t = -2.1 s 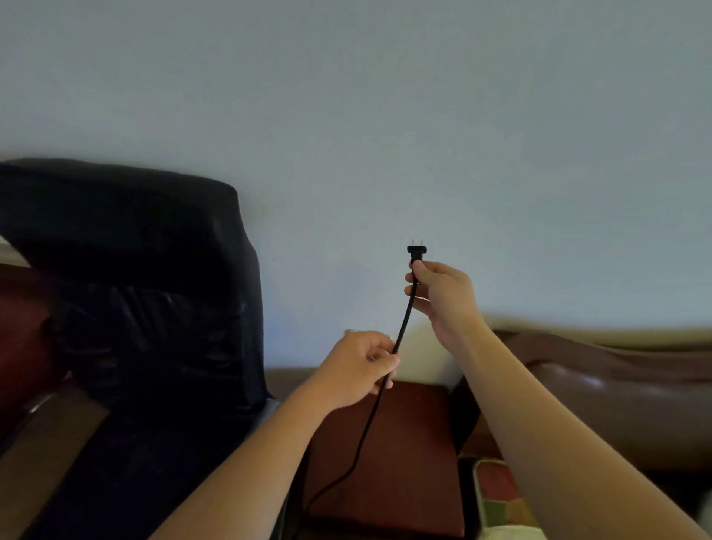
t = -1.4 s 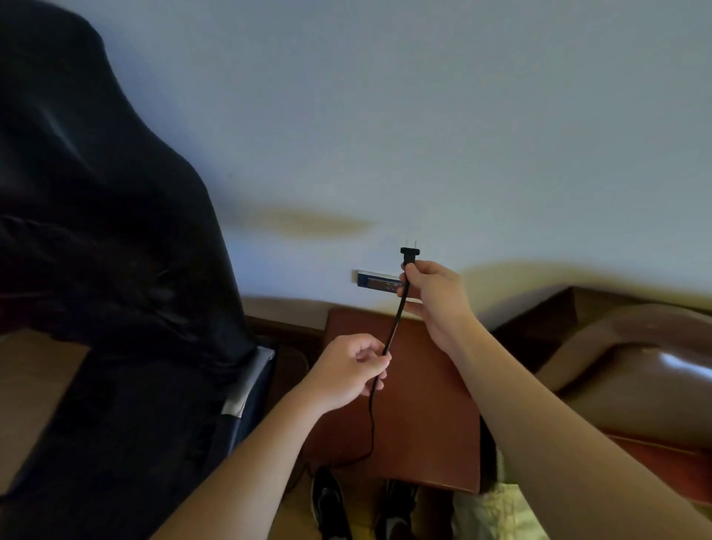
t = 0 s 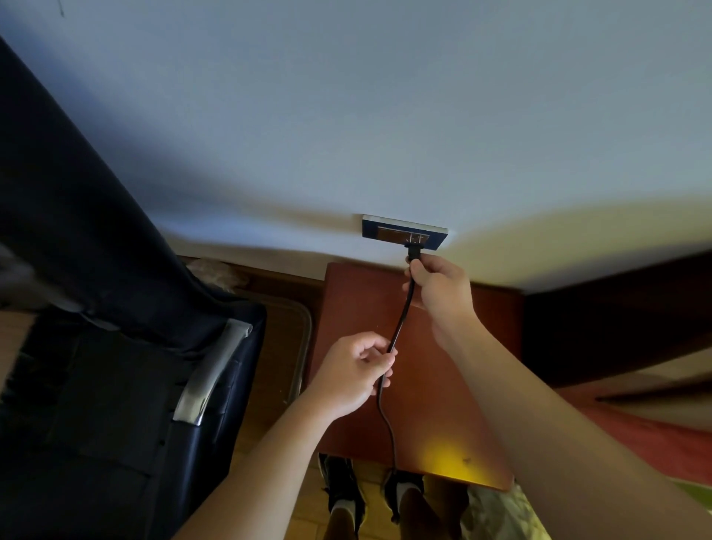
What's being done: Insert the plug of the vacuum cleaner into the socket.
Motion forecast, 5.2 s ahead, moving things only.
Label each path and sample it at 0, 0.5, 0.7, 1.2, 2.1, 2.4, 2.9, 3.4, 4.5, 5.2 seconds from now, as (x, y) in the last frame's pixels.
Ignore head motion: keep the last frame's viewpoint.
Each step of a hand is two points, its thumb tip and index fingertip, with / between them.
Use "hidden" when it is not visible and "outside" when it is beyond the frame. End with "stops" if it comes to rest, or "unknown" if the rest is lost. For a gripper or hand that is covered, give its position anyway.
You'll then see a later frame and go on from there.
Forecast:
left hand: (390, 355)/(397, 357) (386, 353)/(392, 356) (386, 349)/(393, 352) (388, 336)/(395, 341) (387, 352)/(388, 334) (387, 355)/(386, 329) (383, 370)/(391, 334) (398, 394)/(396, 337) outside unknown
right hand: (414, 263)/(405, 261) (411, 261)/(401, 262) (411, 262)/(401, 262) (412, 254)/(406, 254) (411, 252)/(406, 252) (417, 258)/(410, 258) (438, 294)/(441, 276) (469, 338)/(478, 318) outside unknown

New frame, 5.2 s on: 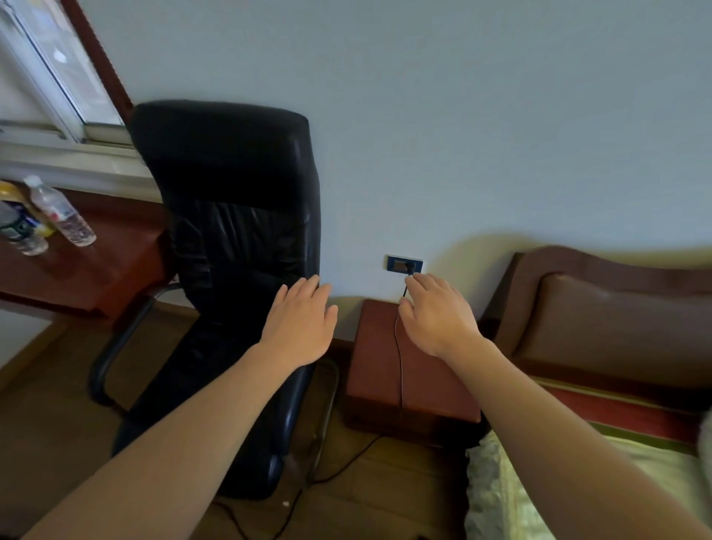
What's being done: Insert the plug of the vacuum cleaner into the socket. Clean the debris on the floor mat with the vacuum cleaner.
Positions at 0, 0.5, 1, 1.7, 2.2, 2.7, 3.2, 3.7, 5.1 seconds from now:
left hand: (332, 303)/(326, 280) (254, 333)/(246, 300) (219, 397)/(203, 355) outside unknown
right hand: (407, 298)/(411, 302) (340, 317)/(348, 298) (329, 357)/(331, 328) outside/(82, 458) outside unknown

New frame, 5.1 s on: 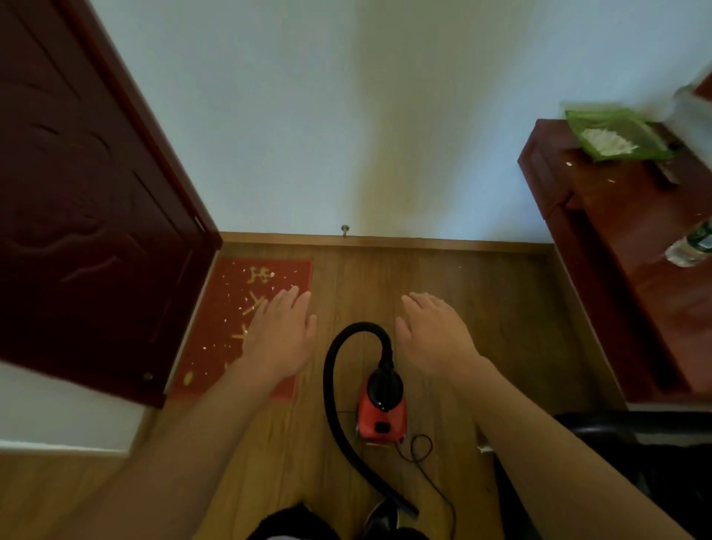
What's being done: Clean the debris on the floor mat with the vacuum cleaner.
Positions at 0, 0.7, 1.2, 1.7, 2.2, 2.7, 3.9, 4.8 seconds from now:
black ribbed vacuum hose: (328, 379) (328, 379) (328, 379) (328, 379) (328, 379) (352, 358) (355, 349) (346, 340)
left hand: (315, 311)/(307, 285) (313, 345)/(309, 329) (324, 383)/(322, 370) (314, 401)/(308, 389) (302, 410)/(295, 400) (299, 413)/(292, 402) (311, 399)/(300, 389) (295, 376)/(292, 367)
right hand: (398, 316)/(401, 298) (369, 343)/(374, 334) (361, 378)/(365, 371) (344, 394)/(343, 381) (324, 402)/(318, 392) (326, 397)/(315, 385) (320, 374)/(317, 369) (302, 361)/(303, 350)

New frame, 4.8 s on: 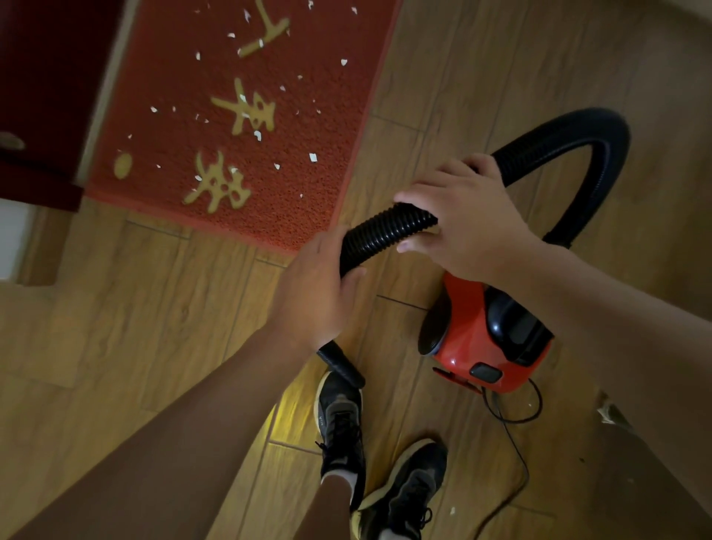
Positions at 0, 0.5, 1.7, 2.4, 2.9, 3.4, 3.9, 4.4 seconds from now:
black ribbed vacuum hose: (462, 187) (446, 203) (491, 250) (515, 289) (549, 328) (574, 345) (596, 389) (668, 394)
left hand: (359, 266)/(353, 235) (321, 286)/(320, 256) (303, 298)/(296, 261) (298, 309)/(289, 266) (232, 258)/(210, 258) (270, 251)/(248, 251) (319, 274)/(292, 257) (394, 298)/(372, 259)
right hand: (395, 237)/(399, 202) (363, 265)/(366, 224) (309, 297)/(326, 282) (286, 308)/(292, 308) (319, 329)/(314, 326) (346, 371)/(339, 341) (341, 368)/(326, 333) (403, 406)/(400, 352)

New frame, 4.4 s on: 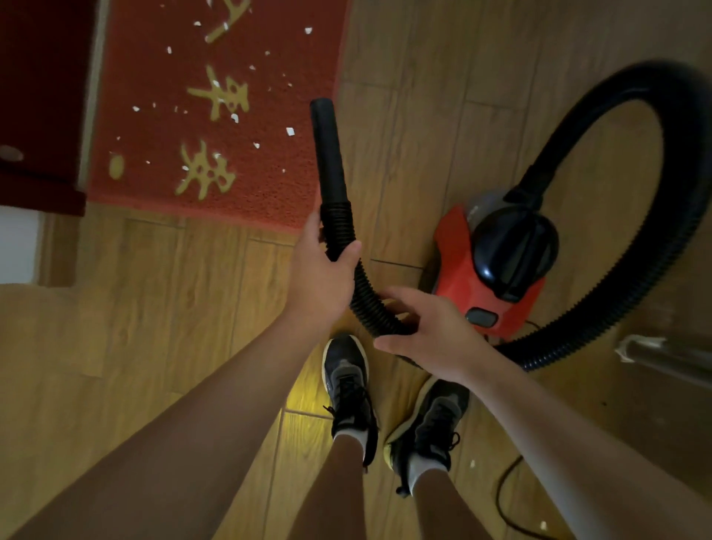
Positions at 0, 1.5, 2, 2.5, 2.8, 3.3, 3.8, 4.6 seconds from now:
black ribbed vacuum hose: (629, 284) (575, 266) (582, 276) (595, 272) (600, 284) (607, 292) (607, 299) (612, 293)
left hand: (355, 238)/(330, 205) (391, 272)/(384, 224) (398, 289)/(388, 246) (414, 298)/(400, 253) (426, 309)/(413, 266) (445, 316)/(441, 278) (454, 314)/(460, 278) (445, 316)/(436, 275)
right hand: (373, 339)/(368, 290) (511, 360)/(518, 331) (504, 359)/(513, 352) (497, 347)/(508, 323) (481, 332)/(497, 311) (483, 325)/(515, 301) (478, 317)/(521, 303) (479, 313)/(517, 300)

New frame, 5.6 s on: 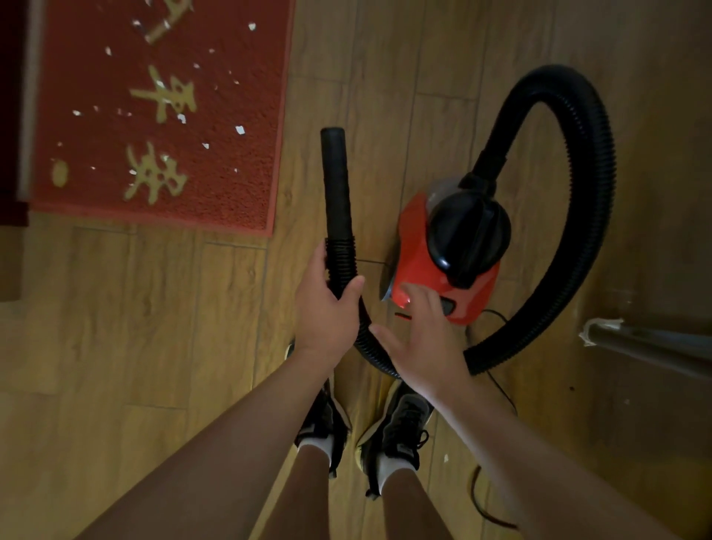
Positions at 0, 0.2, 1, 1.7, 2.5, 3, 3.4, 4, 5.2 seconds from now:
black ribbed vacuum hose: (581, 245) (575, 245) (474, 247) (482, 151) (447, 108) (417, 99) (391, 91) (420, 86) (230, 101)
left hand: (360, 273)/(333, 235) (334, 255)/(299, 219) (224, 198)/(198, 179) (221, 159)/(208, 155) (225, 153)/(229, 161) (215, 135)/(219, 144) (192, 116)/(190, 133) (213, 112)/(208, 125) (218, 78)/(204, 98)
right hand: (372, 320)/(398, 280) (337, 329)/(362, 280) (247, 288)/(255, 276) (237, 209)/(248, 214) (217, 169)/(245, 184) (206, 152)/(229, 165) (186, 135)/(205, 152) (208, 131)/(224, 140) (215, 91)/(236, 102)

